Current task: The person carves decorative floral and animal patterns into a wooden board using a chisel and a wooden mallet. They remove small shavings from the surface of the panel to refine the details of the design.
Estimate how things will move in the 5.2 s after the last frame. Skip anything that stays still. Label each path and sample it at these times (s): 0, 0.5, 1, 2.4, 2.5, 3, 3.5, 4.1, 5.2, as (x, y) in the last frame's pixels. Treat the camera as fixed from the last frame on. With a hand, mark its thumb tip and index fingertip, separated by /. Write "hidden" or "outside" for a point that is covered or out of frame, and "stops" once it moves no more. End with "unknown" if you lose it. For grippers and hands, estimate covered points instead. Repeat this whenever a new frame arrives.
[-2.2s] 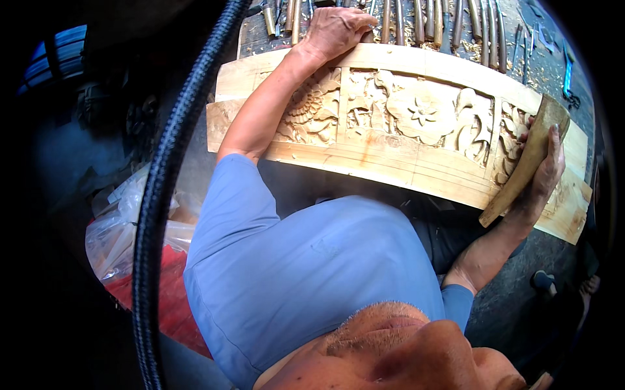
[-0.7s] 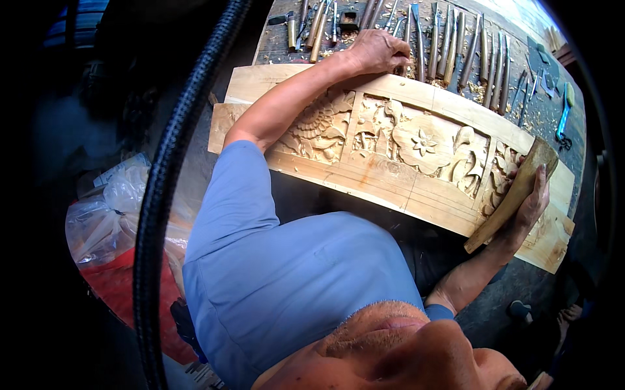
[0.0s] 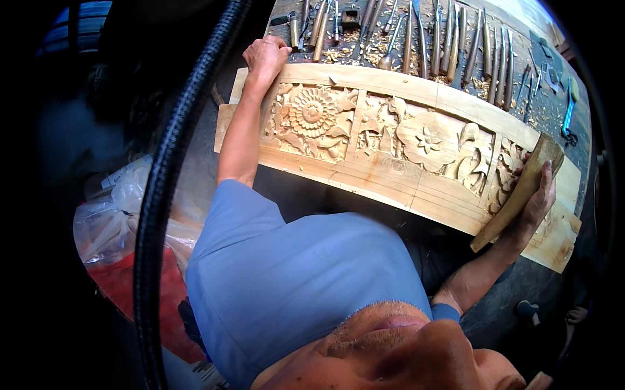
wooden mallet: (523, 188) (523, 189) (523, 188) (520, 189) (519, 187) (520, 188) (522, 189) (532, 209) (500, 195)
left hand: (295, 49)/(288, 48) (351, 67)/(338, 58) (331, 20)/(323, 16) (509, 70)/(506, 66) (515, 76)/(512, 72) outside (332, 1)/outside (343, 72)/(349, 70) (341, 138)/(349, 135)
right hand: (547, 162)/(529, 156) (546, 162)/(530, 157) (545, 162)/(531, 159) (545, 158)/(532, 157) (544, 158)/(534, 157) (544, 161)/(536, 153) (543, 163)/(528, 156) (560, 175)/(544, 148) (513, 168)/(500, 162)

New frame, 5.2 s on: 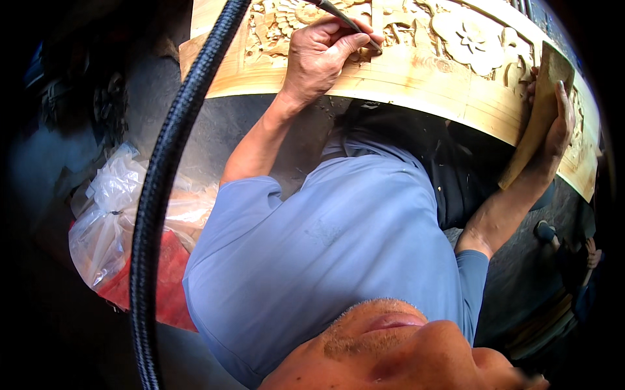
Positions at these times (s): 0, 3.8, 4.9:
slim dark-handled carving chisel: (338, 14) (357, 39) (315, 40)
left hand: (363, 36)/(372, 32) (371, 62)/(372, 58) (350, 60)/(349, 58)

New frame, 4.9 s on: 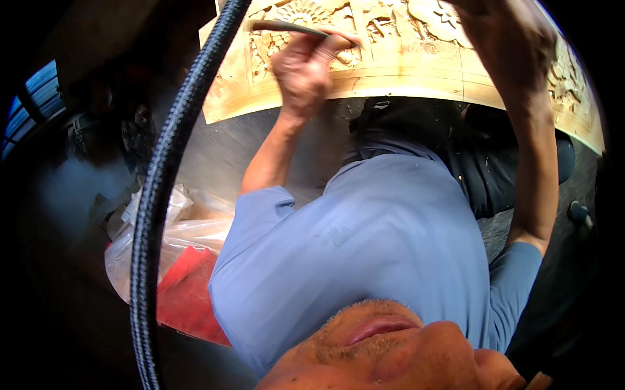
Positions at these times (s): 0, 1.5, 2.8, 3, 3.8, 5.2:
slim dark-handled carving chisel: (303, 30) (306, 14) hidden hidden hidden hidden
left hand: (342, 43)/(341, 41) (345, 17)/(348, 14) outside unknown

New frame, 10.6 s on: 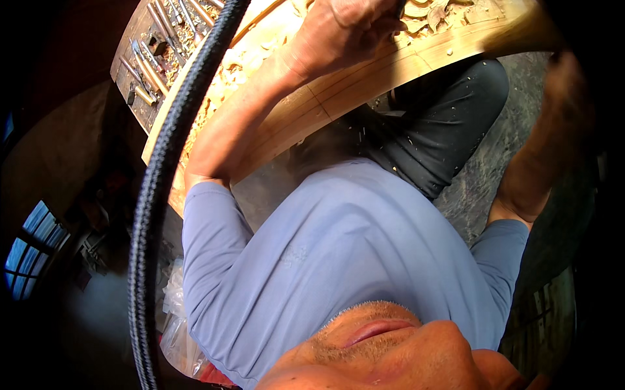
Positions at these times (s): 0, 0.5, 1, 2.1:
wooden mallet: hidden hidden (538, 89) (492, 70)
slim dark-handled carving chisel: (400, 8) (405, 4) outside (331, 7)
left hand: (374, 11)/outside (370, 11)/outside (327, 9)/outside (362, 23)/(356, 11)

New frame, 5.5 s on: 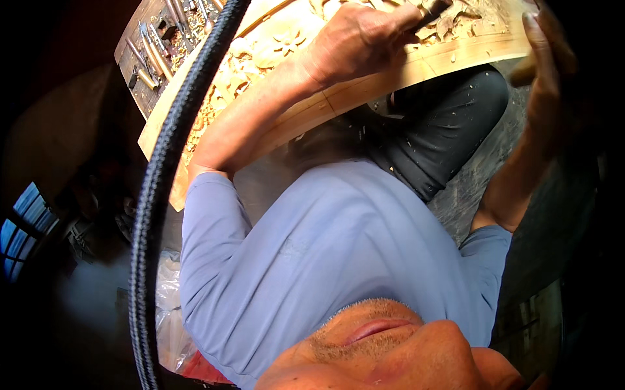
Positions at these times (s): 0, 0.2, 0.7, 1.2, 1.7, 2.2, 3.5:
wooden mallet: (543, 49) (512, 20) (477, 1) (460, 1) (454, 16) stops
slim dark-handled carving chisel: (428, 16) (387, 1) (192, 131) (195, 140) (190, 96) (196, 9) (184, 12)
left hand: (406, 34)/(408, 27) (380, 9)/(380, 1) (198, 121)/(198, 120) (202, 133)/(205, 133) (202, 88)/(205, 85) (195, 13)/(196, 12) (191, 5)/(190, 6)

